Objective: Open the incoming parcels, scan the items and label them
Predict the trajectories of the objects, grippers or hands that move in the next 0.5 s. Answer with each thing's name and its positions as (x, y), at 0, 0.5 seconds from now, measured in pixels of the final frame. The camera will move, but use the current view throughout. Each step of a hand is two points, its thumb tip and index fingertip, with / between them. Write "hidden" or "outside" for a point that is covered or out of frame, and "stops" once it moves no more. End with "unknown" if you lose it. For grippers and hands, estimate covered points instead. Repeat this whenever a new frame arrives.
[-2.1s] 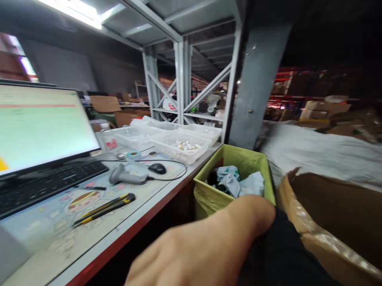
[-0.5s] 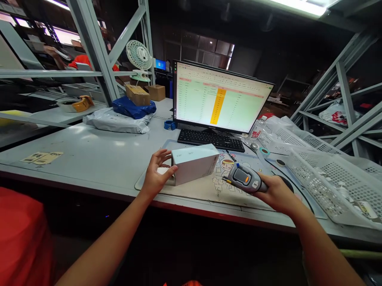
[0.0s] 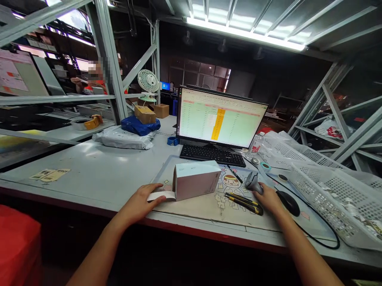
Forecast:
left hand: (166, 194)/(164, 186) (178, 186)/(164, 166)
right hand: (254, 190)/(257, 183) (238, 165)/(238, 161)

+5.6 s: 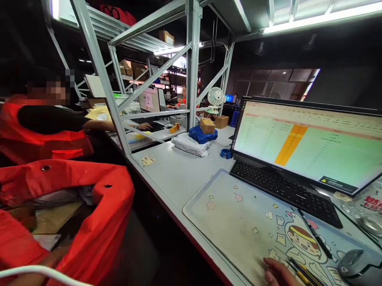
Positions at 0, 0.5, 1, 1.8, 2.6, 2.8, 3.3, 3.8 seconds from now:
grey barcode scanner: (360, 269) (360, 269) (360, 269) (360, 269) outside outside (365, 271) outside
brown cardboard parcel with green-printed tape: hidden hidden (166, 156) (242, 189) (265, 203) (265, 202) (249, 200) (249, 197)

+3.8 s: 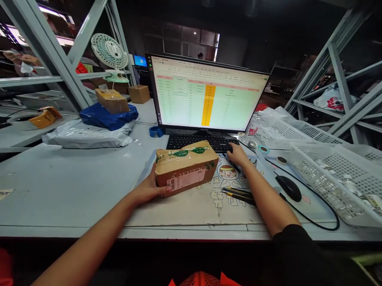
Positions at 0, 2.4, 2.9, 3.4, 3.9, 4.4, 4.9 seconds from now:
yellow and black utility knife: (240, 195) (236, 173) (242, 191) (233, 209) (222, 201) (214, 194) hidden
brown cardboard parcel with green-printed tape: (186, 168) (190, 170) (176, 171) (182, 179) (184, 182) (171, 181) (181, 180)
left hand: (171, 187)/(172, 168) (174, 191)/(160, 152) (178, 188)/(179, 152) (194, 198)/(204, 164) (193, 198)/(206, 167) (167, 195)/(164, 156) (173, 197)/(166, 154)
right hand: (222, 150)/(227, 146) (230, 173)/(223, 167) (225, 173)/(220, 167) (221, 185)/(215, 171) (220, 204)/(216, 187) (211, 187)/(197, 172) (214, 187)/(197, 173)

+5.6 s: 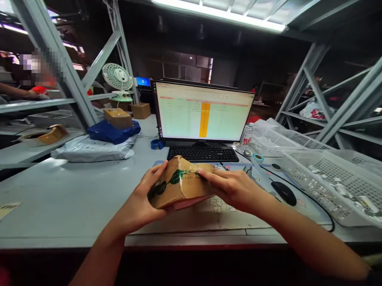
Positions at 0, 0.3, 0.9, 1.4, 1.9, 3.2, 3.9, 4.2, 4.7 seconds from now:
yellow and black utility knife: hidden hidden hidden (223, 174) (235, 195) stops
brown cardboard parcel with green-printed tape: (181, 184) (181, 184) (179, 189) (180, 181) (182, 189) (186, 192) (190, 192) (181, 192) (182, 195)
left hand: (177, 202)/(168, 161) (173, 206)/(166, 162) (167, 215)/(161, 166) (158, 208)/(155, 162) (154, 187)/(150, 162) (187, 195)/(190, 176) (183, 193)/(185, 194) (186, 211)/(185, 210) (183, 192)/(186, 190)
right hand: (213, 185)/(197, 172) (211, 177)/(195, 166) (206, 187)/(187, 177) (232, 186)/(217, 178) (230, 181)/(225, 175) (203, 160)/(190, 174) (195, 168)/(189, 171) (193, 179)/(189, 167) (185, 163)/(193, 169)

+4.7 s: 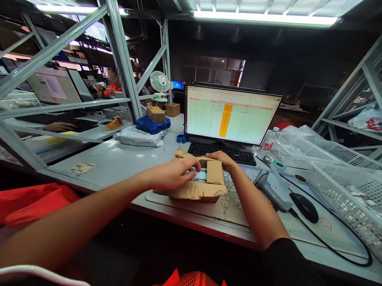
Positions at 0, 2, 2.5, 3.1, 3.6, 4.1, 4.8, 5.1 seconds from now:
round clear zip pouch with light blue trim: (198, 175) hidden hidden (209, 153) (209, 145) (201, 159) (206, 162) (204, 160)

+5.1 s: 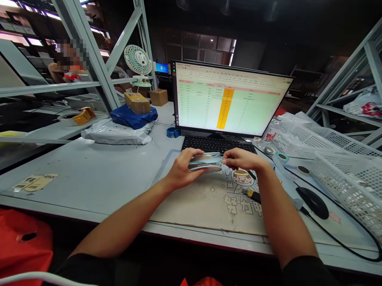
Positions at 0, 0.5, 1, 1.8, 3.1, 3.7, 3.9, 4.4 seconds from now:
round clear zip pouch with light blue trim: (205, 162) (214, 181) (213, 195) (217, 184) (172, 164) stops
beige adhesive bra pad: hidden hidden hidden hidden (214, 170) (218, 201) stops
left hand: (206, 168)/(202, 154) (216, 196)/(219, 175) (199, 218)/(218, 175) (217, 175)/(215, 167) (185, 153)/(191, 145) (189, 151)/(201, 159) (188, 150)/(198, 158) (192, 156)/(197, 153)
right hand: (222, 164)/(227, 166) (215, 173)/(216, 173) (229, 172)/(236, 178) (221, 187)/(221, 177) (228, 173)/(227, 171) (214, 192)/(214, 195) (217, 193)/(218, 196) (217, 189)/(216, 188)

